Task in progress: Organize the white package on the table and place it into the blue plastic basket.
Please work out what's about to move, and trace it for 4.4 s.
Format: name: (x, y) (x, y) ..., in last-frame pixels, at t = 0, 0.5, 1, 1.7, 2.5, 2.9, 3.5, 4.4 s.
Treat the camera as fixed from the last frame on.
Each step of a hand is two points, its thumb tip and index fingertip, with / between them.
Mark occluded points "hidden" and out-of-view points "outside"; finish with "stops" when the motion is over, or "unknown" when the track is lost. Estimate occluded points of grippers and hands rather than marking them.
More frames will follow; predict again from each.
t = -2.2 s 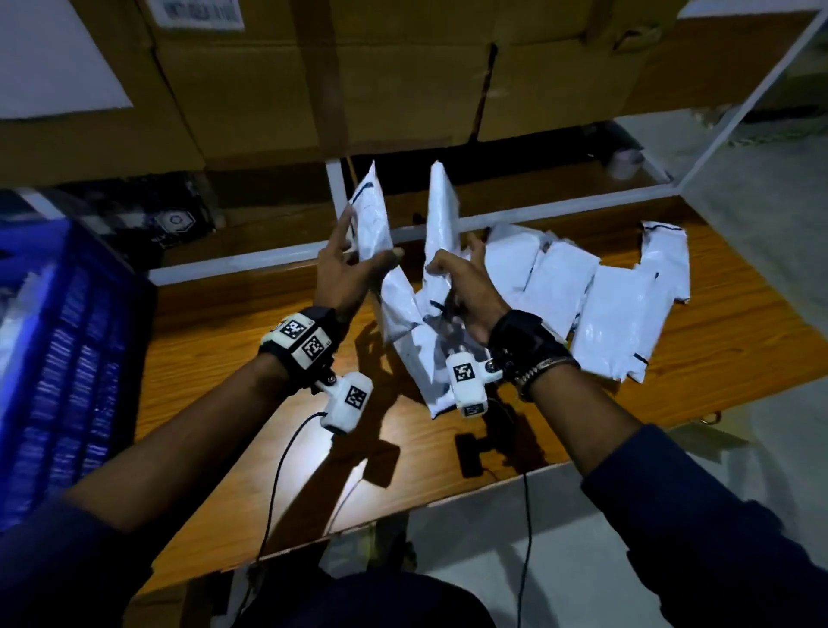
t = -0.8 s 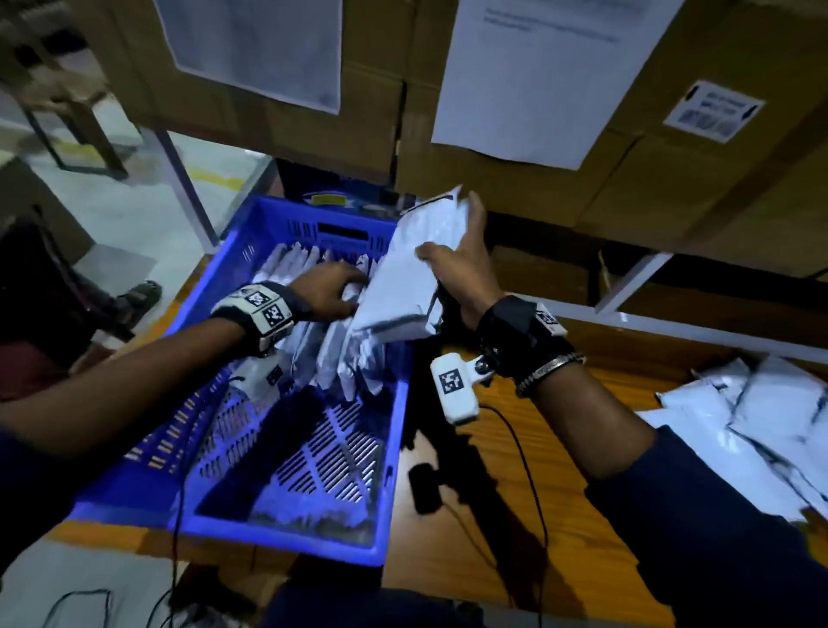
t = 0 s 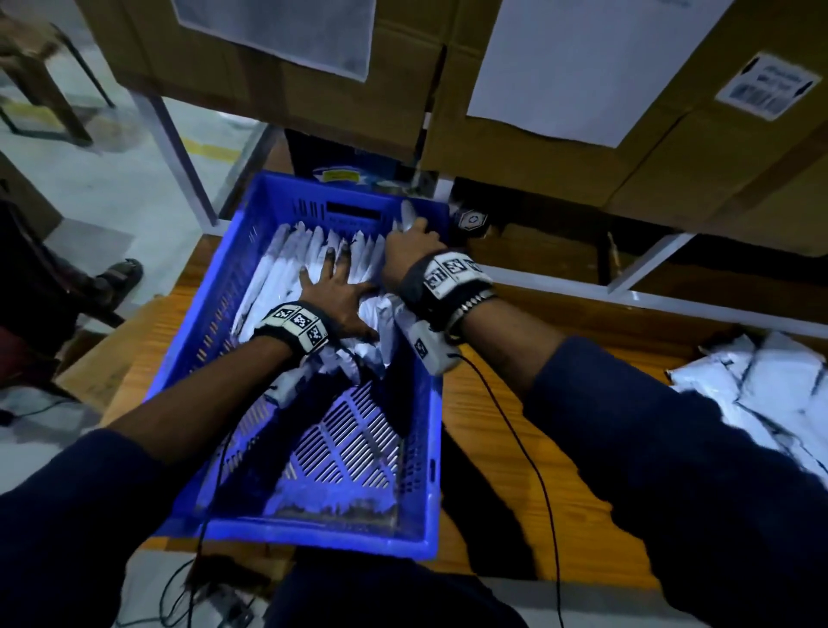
white plastic package: (383, 308) (372, 296) (362, 286) (368, 262) (384, 264) hidden hidden hidden
white plastic package: (735, 417) (735, 417) (735, 417) (735, 417) (735, 417) (735, 417) (735, 417) (707, 435)
left hand: (378, 339)/(377, 281) (365, 330)/(365, 285) (309, 270)/(270, 234) (298, 277)/(272, 255) (329, 263)/(297, 255) (467, 257)/(439, 245) (695, 378)/(665, 352) (714, 447)/(673, 391)

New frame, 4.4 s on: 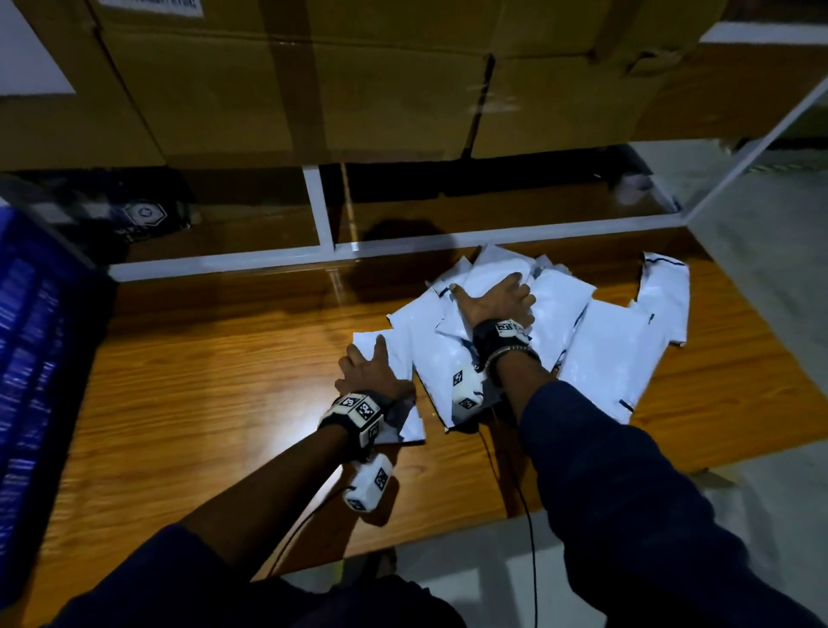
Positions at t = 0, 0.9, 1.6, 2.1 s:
white plastic package: (387, 375) (308, 316) outside outside
white plastic package: (486, 293) (358, 313) (51, 270) outside
left hand: (416, 384)/(379, 337) (318, 302)/(306, 273) outside outside
right hand: (455, 286)/(517, 279) (335, 311)/(343, 301) outside outside

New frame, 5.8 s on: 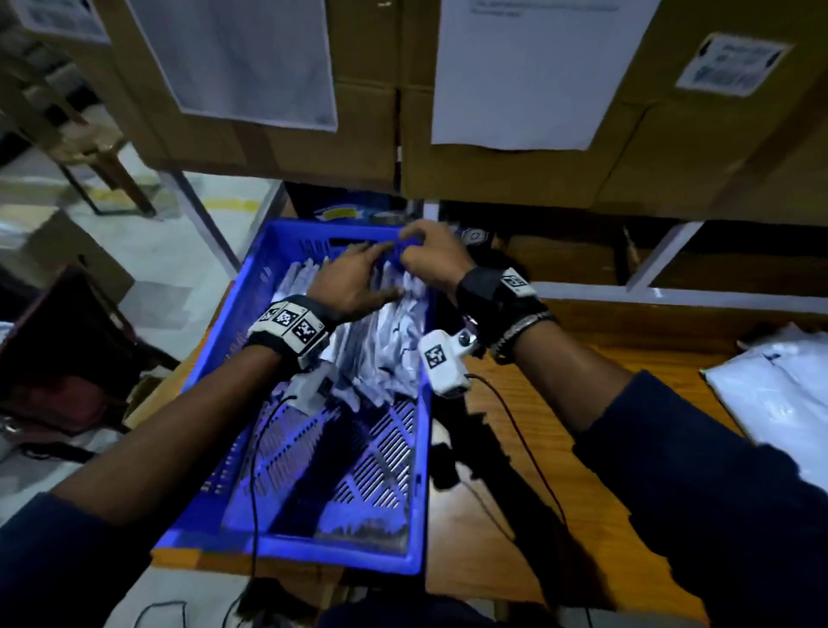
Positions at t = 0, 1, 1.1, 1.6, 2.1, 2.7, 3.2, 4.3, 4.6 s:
white plastic package: (763, 414) (763, 414) (780, 429) (755, 408) (758, 391) (718, 379) (600, 339) (310, 441) (243, 465)
white plastic package: hidden outside outside outside outside outside (751, 354) (325, 456) (237, 477)
left hand: (409, 291)/(389, 248) (780, 411)/(736, 384) (807, 414)/(742, 380) outside/(751, 373) outside/(745, 349) (751, 344)/(734, 347) (633, 332)/(612, 292) (201, 475)/(157, 427) (224, 518)/(158, 424)
right hand: (398, 255)/(397, 245) outside outside outside outside (781, 360)/(724, 361) (628, 334)/(609, 282) unknown

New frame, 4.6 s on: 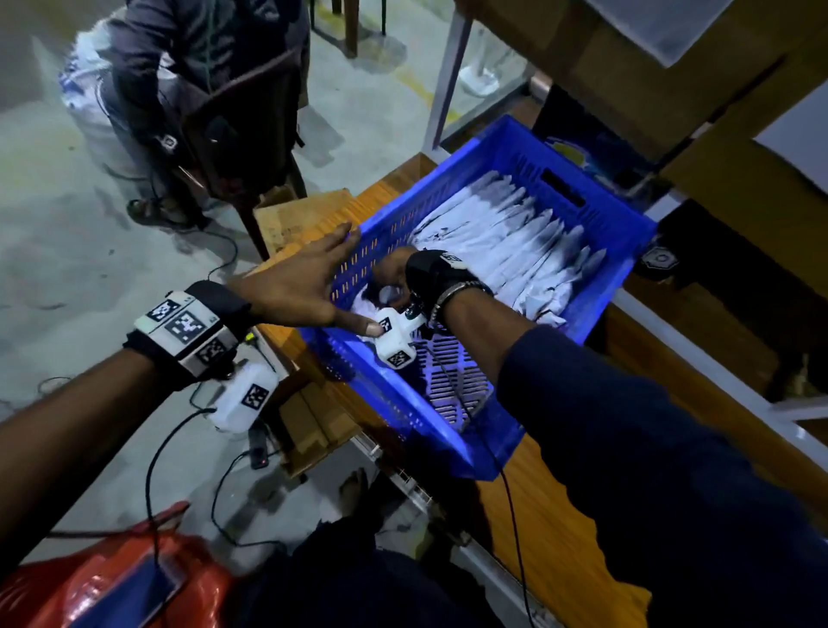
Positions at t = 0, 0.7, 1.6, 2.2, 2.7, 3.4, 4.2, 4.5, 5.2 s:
white plastic package: (369, 304) (371, 290) (392, 278) (392, 278) hidden hidden hidden hidden hidden
white plastic package: (391, 308) (390, 297) (409, 292) (466, 302) hidden hidden hidden hidden hidden
white plastic package: outside outside outside outside outside outside (812, 611) (813, 607) outside
left hand: (377, 330)/(359, 226) (352, 349)/(362, 234) (363, 350)/(377, 236) (692, 361)/(665, 313) outside outside/(827, 591) outside/(797, 565) outside/(796, 567) outside
right hand: (363, 281)/(368, 283) (367, 326)/(374, 332) (401, 317)/(400, 320) (701, 352)/(701, 330) outside outside outside outside outside

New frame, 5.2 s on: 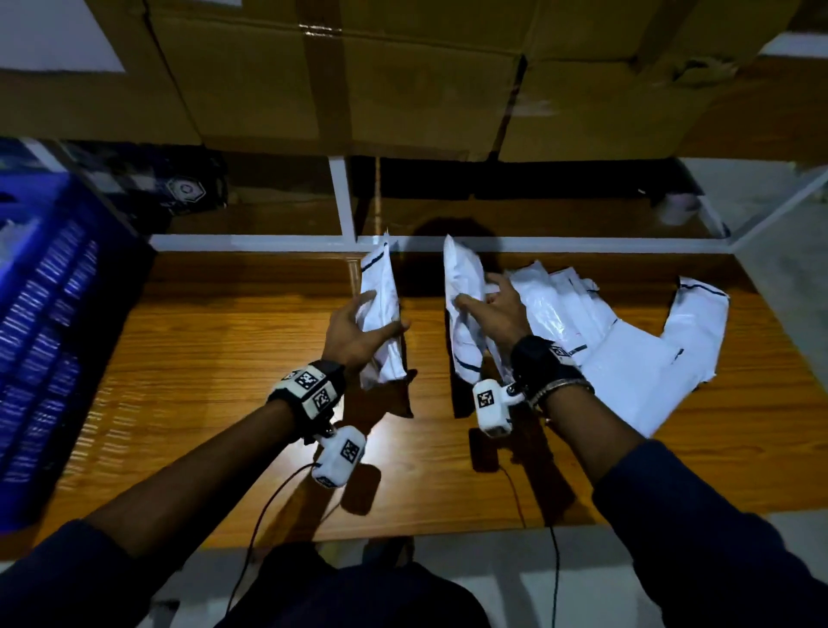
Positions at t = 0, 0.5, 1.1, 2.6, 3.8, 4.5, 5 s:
white plastic package: (380, 315) (309, 329) outside outside outside outside hidden
white plastic package: (466, 308) (324, 330) outside outside outside outside hidden
left hand: (411, 319)/(378, 295) (294, 309)/(320, 310) outside outside outside (113, 293)/(114, 255) (438, 335)/(422, 308)
right hand: (454, 296)/(479, 280) (313, 298)/(299, 308) outside outside outside (192, 289)/(214, 256) (483, 337)/(494, 316)

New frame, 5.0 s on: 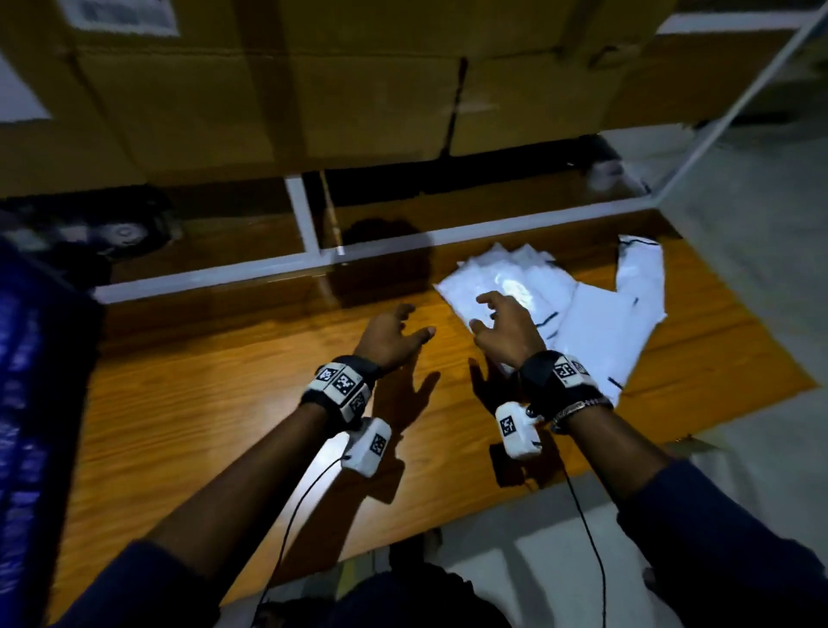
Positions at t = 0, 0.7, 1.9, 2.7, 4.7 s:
white plastic package: (476, 298) (489, 300) (321, 341) outside outside
white plastic package: (595, 334) (586, 342) (348, 322) outside outside
left hand: (432, 331)/(408, 309) (515, 304)/(455, 294) (327, 324)/(310, 300) outside outside
right hand: (472, 324)/(477, 303) (565, 335)/(608, 308) (307, 290)/(326, 280) outside outside

